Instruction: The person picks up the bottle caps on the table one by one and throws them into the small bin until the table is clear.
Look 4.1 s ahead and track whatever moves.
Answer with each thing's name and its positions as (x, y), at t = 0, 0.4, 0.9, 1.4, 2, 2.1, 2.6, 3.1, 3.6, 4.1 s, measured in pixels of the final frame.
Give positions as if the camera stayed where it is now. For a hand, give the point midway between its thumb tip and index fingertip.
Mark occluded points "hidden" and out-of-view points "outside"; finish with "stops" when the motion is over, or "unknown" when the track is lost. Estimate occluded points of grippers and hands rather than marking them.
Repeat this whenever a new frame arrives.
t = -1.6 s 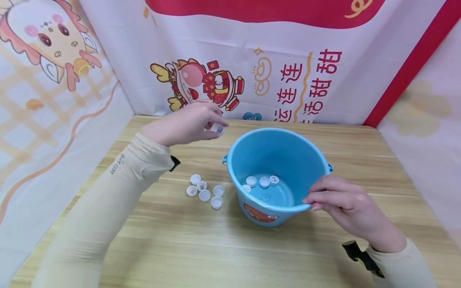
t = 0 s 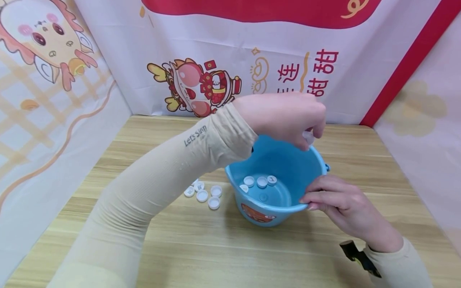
white bottle cap: (308, 138) (250, 192) stops
left hand: (311, 149) (309, 148) (279, 143) (214, 135) (192, 171) (190, 173) (190, 178) (193, 181) (192, 180) (190, 176)
right hand: (302, 206) (302, 205) (301, 206) (308, 184) (305, 189) stops

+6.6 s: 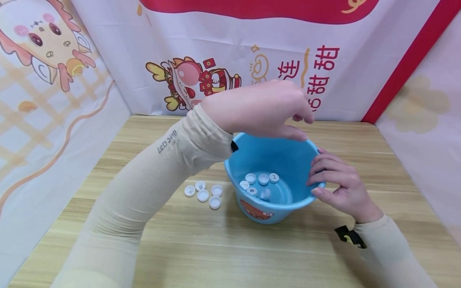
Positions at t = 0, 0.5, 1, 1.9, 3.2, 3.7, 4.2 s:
left hand: (304, 137) (272, 127) (223, 127) (188, 184) (185, 191) stops

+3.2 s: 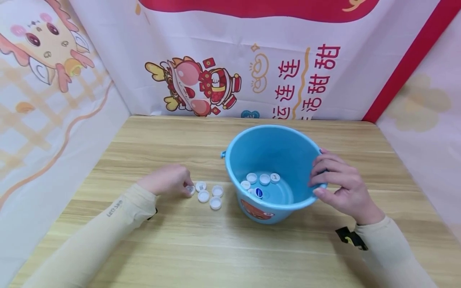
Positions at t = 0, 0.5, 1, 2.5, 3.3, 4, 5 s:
white bottle cap: (189, 190) (190, 190) (191, 189) (278, 133) (267, 174) stops
left hand: (186, 192) (185, 192) (185, 193) (279, 138) (280, 143) (212, 137) (200, 189)

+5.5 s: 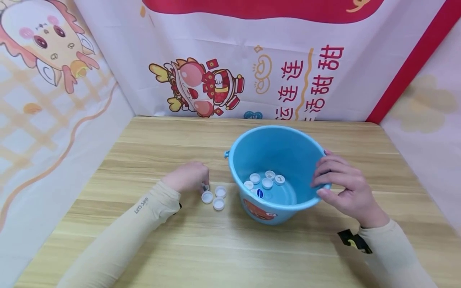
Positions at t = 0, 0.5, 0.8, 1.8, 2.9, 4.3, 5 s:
white bottle cap: (205, 186) (205, 187) (205, 187) (200, 161) (288, 130) hidden hidden
left hand: (201, 189) (200, 189) (200, 190) (200, 167) (286, 135) (210, 147) (207, 199)

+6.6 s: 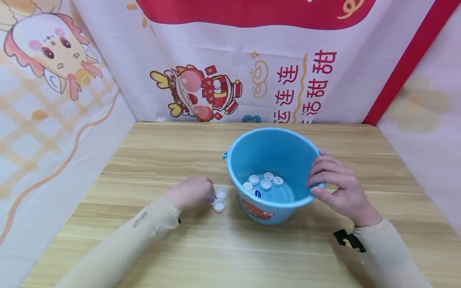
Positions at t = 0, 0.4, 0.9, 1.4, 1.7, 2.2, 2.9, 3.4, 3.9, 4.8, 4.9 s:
white bottle cap: (210, 198) (199, 175) (233, 129) (274, 118) (279, 121) (278, 124) (277, 201) stops
left hand: (205, 202) (200, 180) (231, 134) (273, 123) (279, 125) (279, 130) (267, 133) (211, 143) (214, 187) (216, 197) (214, 196)

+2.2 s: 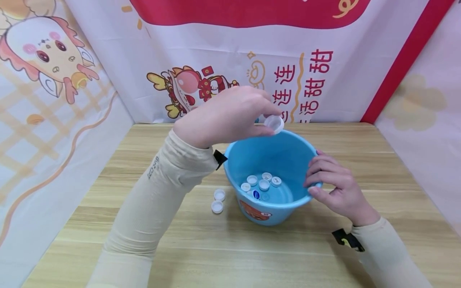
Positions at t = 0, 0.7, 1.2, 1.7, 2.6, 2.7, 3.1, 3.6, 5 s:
white bottle cap: (274, 125) (274, 201) stops
white bottle cap: (220, 195) (220, 195) (220, 195) (220, 195) (214, 195) (211, 195) (197, 182) (175, 161) (254, 140)
left hand: (275, 131) (263, 134) (208, 144) (212, 188) (214, 198) (212, 197) (197, 184) (176, 163) (254, 144)

